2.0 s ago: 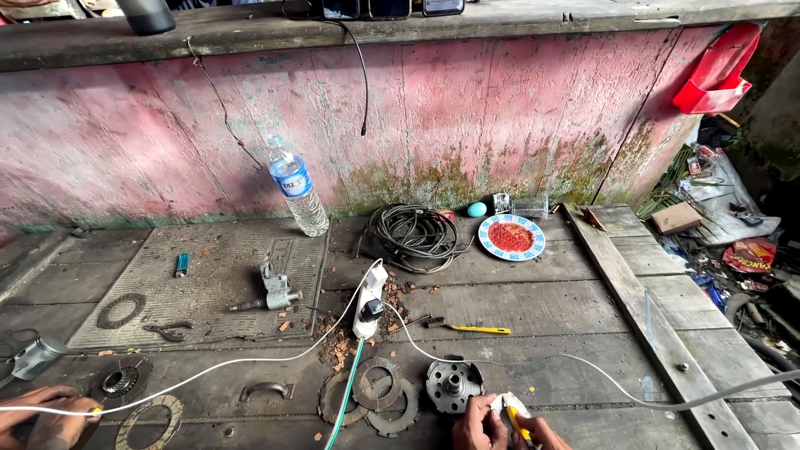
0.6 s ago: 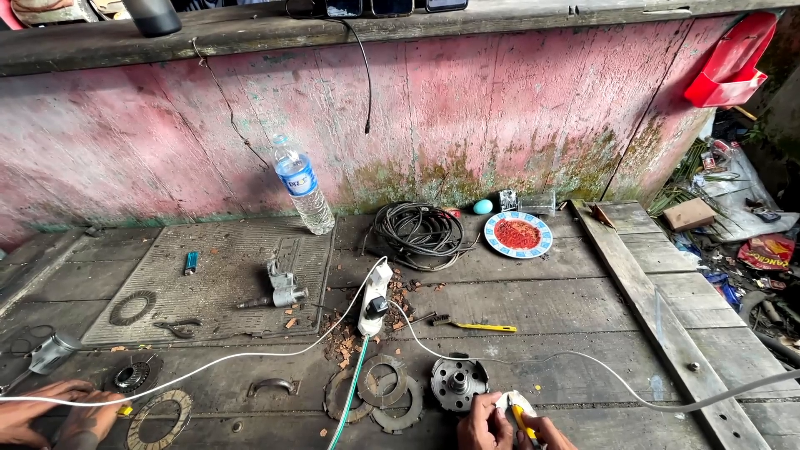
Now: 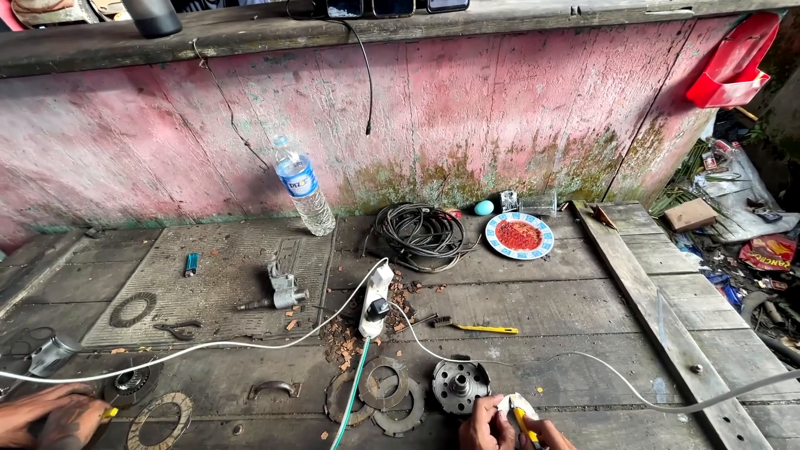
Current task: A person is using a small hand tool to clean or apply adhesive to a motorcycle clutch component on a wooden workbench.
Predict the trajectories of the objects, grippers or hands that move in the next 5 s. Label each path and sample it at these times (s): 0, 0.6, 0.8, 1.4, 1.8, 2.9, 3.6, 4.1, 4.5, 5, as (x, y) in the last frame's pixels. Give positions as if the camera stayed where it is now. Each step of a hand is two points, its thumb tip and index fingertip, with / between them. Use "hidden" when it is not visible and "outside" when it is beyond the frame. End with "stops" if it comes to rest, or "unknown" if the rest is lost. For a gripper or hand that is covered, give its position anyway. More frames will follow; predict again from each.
yellow and black utility knife: (528, 427) (527, 428) (527, 428) (527, 429) (528, 429) (537, 436) (547, 429) (543, 442) (532, 435) (533, 433)
right hand: (521, 430)/(521, 423) (524, 433)/(523, 420) (524, 433)/(523, 420) (524, 434)/(522, 423) (524, 434)/(522, 422) (532, 447)/(533, 430) (538, 442)/(538, 427) (534, 442)/(536, 437) (529, 448)/(529, 431) (530, 440)/(533, 430)

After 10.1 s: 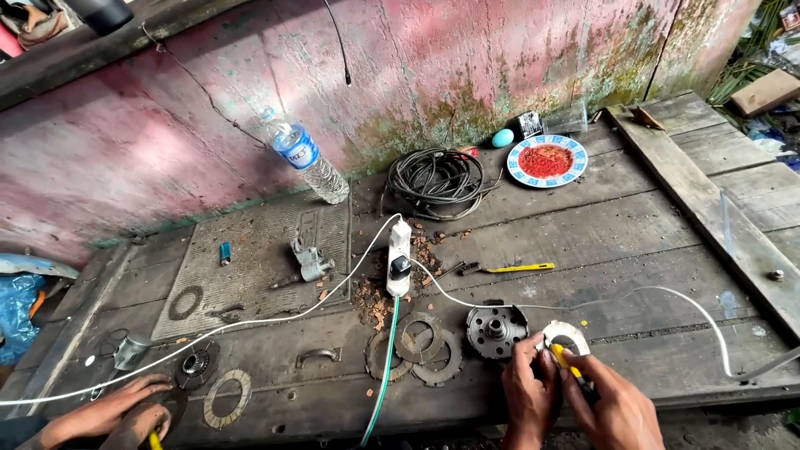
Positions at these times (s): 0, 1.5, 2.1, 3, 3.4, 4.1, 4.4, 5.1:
yellow and black utility knife: (569, 364) (576, 371) (585, 359) (588, 362) (575, 366) (585, 364) (584, 363) (578, 367)
left hand: (546, 356)/(542, 339) (547, 359)/(545, 340) (547, 349)/(542, 339) (546, 350)/(538, 327) (544, 350)/(543, 334) (543, 351)/(534, 325) (546, 353)/(541, 329) (542, 350)/(542, 328)

